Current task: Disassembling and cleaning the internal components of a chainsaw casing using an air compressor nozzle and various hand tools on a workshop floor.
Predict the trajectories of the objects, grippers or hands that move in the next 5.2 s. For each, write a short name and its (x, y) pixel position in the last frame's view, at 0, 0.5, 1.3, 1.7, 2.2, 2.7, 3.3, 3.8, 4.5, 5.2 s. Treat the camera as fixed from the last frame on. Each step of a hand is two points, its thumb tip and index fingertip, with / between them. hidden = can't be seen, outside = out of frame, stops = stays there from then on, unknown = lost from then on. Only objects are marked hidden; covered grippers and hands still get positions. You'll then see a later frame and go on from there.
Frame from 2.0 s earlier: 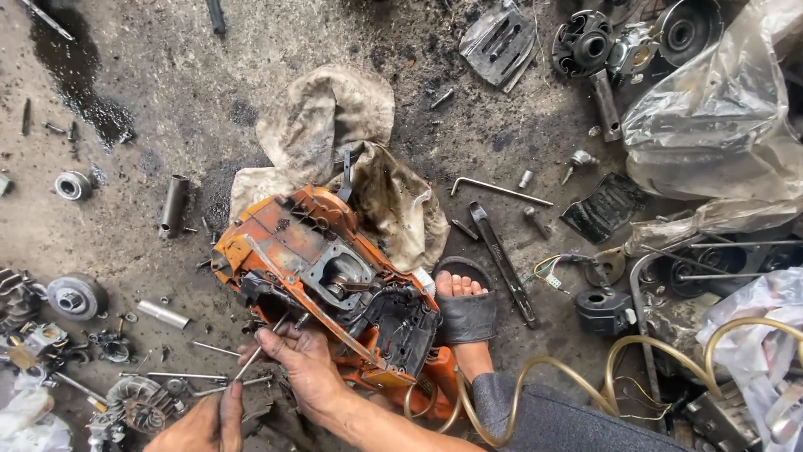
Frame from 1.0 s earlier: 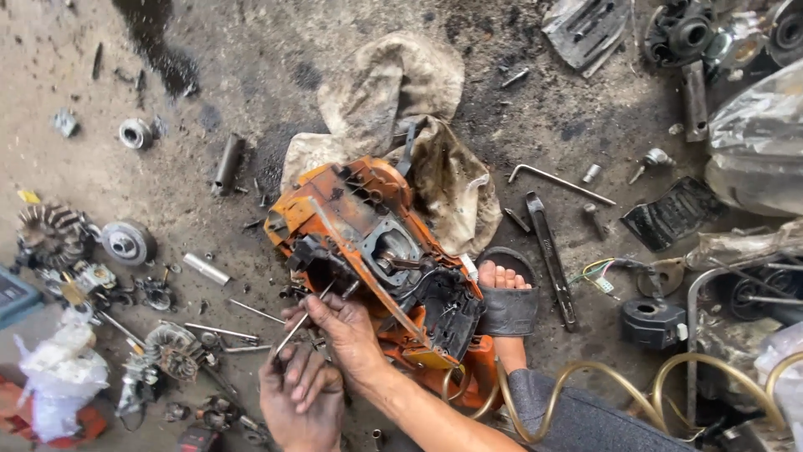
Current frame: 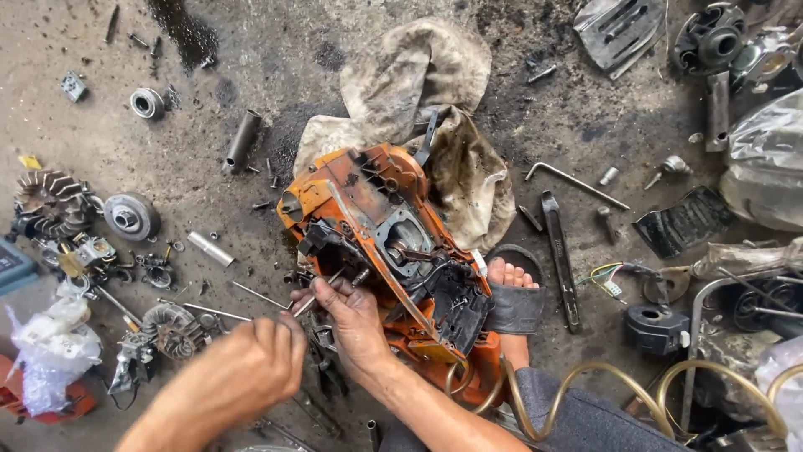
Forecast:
orange chainsaw casing: (391, 254) (385, 249) (379, 267) stops
silver L-shaped hex key: (314, 296) (300, 308) (306, 305) (304, 308) (308, 316) (298, 318) (304, 316) (312, 313) (314, 299) (303, 315)
left hand: (275, 339)/(280, 319) (260, 337)/(308, 329) (306, 374)/(277, 303) (274, 303)/(298, 327) (298, 339)/(278, 339) (312, 363)/(272, 304) (288, 324)/(307, 347) (303, 337)/(284, 353) (302, 342)/(295, 346) (279, 364)/(255, 322)

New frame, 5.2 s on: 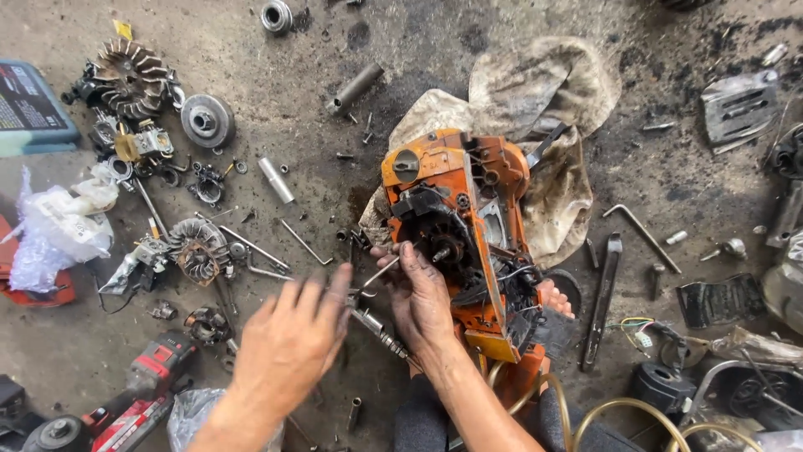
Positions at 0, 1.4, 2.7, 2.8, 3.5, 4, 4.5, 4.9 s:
orange chainsaw casing: (462, 251) (462, 247) (451, 257) (453, 257) (450, 257) (420, 264) (430, 267) (412, 273)
silver L-shaped hex key: (380, 272) (379, 266) (381, 269) (385, 260) (377, 268) (357, 263) (354, 262) (308, 291)
left hand: (349, 312)/(343, 264) (353, 254)/(383, 289) (376, 295)/(371, 277) (373, 263)/(374, 281) (392, 269)/(383, 259) (383, 258)/(373, 251) (369, 254)/(359, 257) (316, 289)/(308, 284)
right hand: (406, 248)/(389, 257) (401, 243)/(391, 241) (402, 248)/(396, 240) (404, 246)/(398, 240) (408, 239)/(387, 235) (397, 312)/(408, 291) (417, 254)/(420, 238) (402, 271)/(411, 232)

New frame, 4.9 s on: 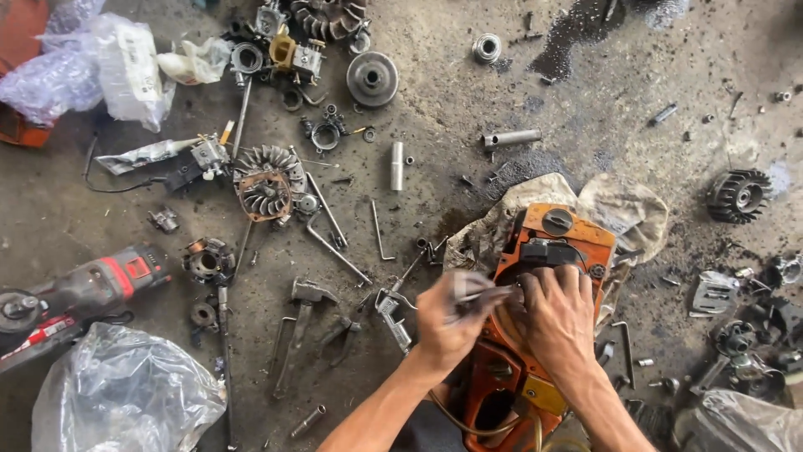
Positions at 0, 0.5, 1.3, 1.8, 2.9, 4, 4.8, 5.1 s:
orange chainsaw casing: (537, 314) (534, 318) (576, 317) (566, 315) (543, 325) (542, 316) (543, 324) (551, 339)
silver L-shaped hex key: (487, 293) (364, 273) (573, 281) (569, 296) (558, 293) (559, 297) hidden hidden
green-handled pliers: (344, 331) (344, 331) (344, 331) (344, 331) (344, 331) (523, 270) (511, 276) (524, 284)
left hand: (501, 295)/(488, 287) (362, 270)/(355, 263) (561, 281)/(575, 253) (553, 283)/(587, 266) (312, 307)/(295, 296) (511, 249)/(509, 253) (507, 287)/(496, 288) (540, 323)/(510, 331)
right hand: (498, 306)/(526, 278) (444, 165)/(448, 162) (642, 308)/(640, 274) (626, 312)/(626, 274) (553, 292)/(547, 277) (556, 290)/(550, 273) (563, 287)/(557, 272) (558, 281)/(555, 275)

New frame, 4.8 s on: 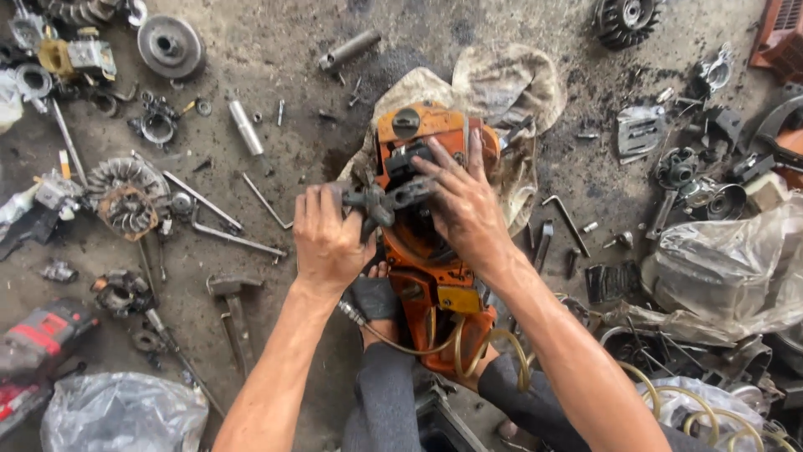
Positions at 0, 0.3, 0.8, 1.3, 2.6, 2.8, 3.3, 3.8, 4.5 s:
orange chainsaw casing: (433, 239) (446, 253) (446, 244) (457, 241) (464, 246) (467, 248) (462, 244) (464, 256) (466, 245)
silver L-shaped hex key: hidden hidden hidden hidden (449, 200) (445, 204) (430, 203) (428, 205) (449, 203)
green-handled pliers: (383, 203) (397, 209) (359, 198) (392, 144) (461, 182) (470, 187) (415, 229) (440, 253) (532, 202)
left hand: (370, 218)/(354, 224) (413, 241)/(388, 260) (299, 194)/(344, 159) (415, 108)/(526, 147) (424, 132)/(416, 131) (382, 141)/(363, 130) (346, 276)/(325, 278) (384, 289)/(357, 276) (379, 142)/(467, 161)
right hand: (429, 195)/(417, 182) (419, 192)/(416, 187) (432, 186)/(420, 175) (448, 200)/(433, 173) (445, 203)/(430, 181) (444, 202)/(432, 179) (445, 193)/(436, 190) (434, 194)/(435, 178) (457, 202)/(442, 181)

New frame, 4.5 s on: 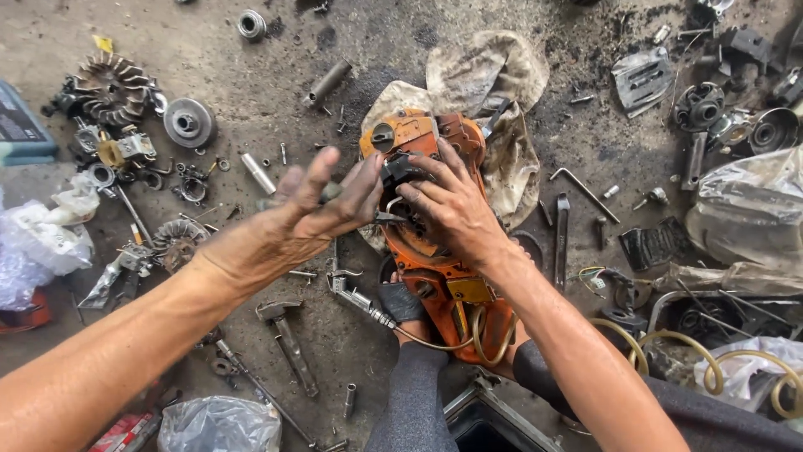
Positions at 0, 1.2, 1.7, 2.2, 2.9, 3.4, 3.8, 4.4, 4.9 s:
orange chainsaw casing: (437, 239) (437, 242) (416, 240) (398, 246) (383, 243) (409, 241) (414, 242) (406, 221) (418, 230)
silver L-shaped hex key: (394, 205) (383, 202) (382, 193) (381, 184) hidden hidden hidden (383, 200) (393, 209)
green-handled pliers: (351, 203) (358, 223) (239, 349) hidden hidden (268, 359) stops
shiny silver deep socket: (258, 175) (258, 175) (258, 175) (258, 175) (295, 169) (344, 187) (384, 203) (403, 222) (386, 230)
left hand: (294, 170)/(375, 168) (382, 273)/(347, 266) (261, 361)/(253, 371) (262, 318)/(253, 310) (282, 182)/(286, 163) (346, 185)/(390, 188) (351, 184)/(358, 177) (385, 211)/(404, 235) (325, 214)/(351, 194)
right hand: (422, 200)/(398, 184) (397, 197)/(387, 188) (399, 189)/(380, 189) (383, 196)/(374, 193) (374, 198)/(365, 195) (390, 204)/(381, 190) (398, 204)/(375, 186) (407, 204)/(378, 173) (418, 195)/(391, 177)

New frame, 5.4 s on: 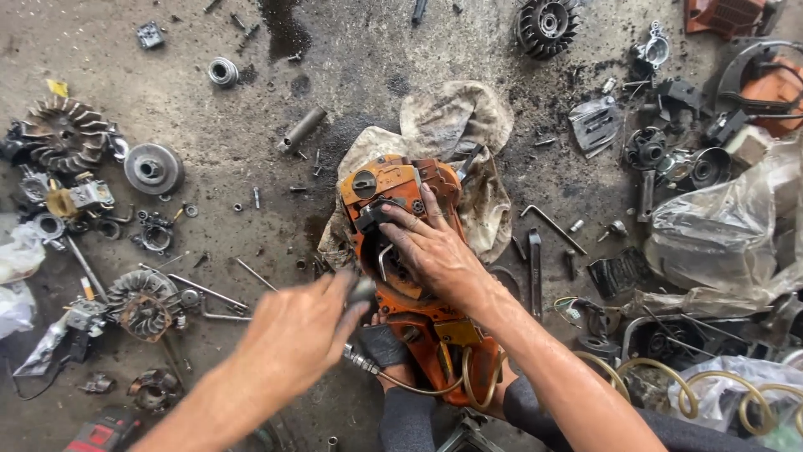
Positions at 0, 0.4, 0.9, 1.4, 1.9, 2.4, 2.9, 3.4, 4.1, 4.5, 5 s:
orange chainsaw casing: (414, 274) (413, 273) (420, 272) (418, 280) (417, 283) (419, 270) (425, 270) (428, 272) (429, 267) (431, 273) (431, 274)
silver L-shaped hex key: (383, 259) (383, 249) (388, 251) (384, 255) (380, 258) (382, 259) (392, 254) (379, 254) (383, 255) (383, 250) (382, 242)
shiny silver deep socket: (361, 290) (383, 283) (391, 277) (369, 268) (349, 260) (370, 292) (392, 269) (349, 237) (371, 289) (352, 285) (331, 281)
left hand: (363, 304)/(353, 289) (413, 303)/(367, 251) (413, 332)/(422, 303) (434, 226)/(420, 212) (312, 240)/(341, 248) (387, 320)/(392, 299) (426, 302)/(425, 293) (338, 201)/(361, 217) (360, 316)/(396, 307) (433, 216)/(407, 215) (323, 284)/(339, 286)
right hand: (414, 242)/(382, 222) (421, 249)/(381, 221) (410, 247)/(389, 227) (395, 257)/(401, 238) (383, 249)/(390, 240) (388, 249)/(402, 249) (390, 242)/(401, 241) (395, 244)/(399, 241) (413, 242)/(405, 247) (404, 247)/(385, 217) (422, 232)/(413, 240)

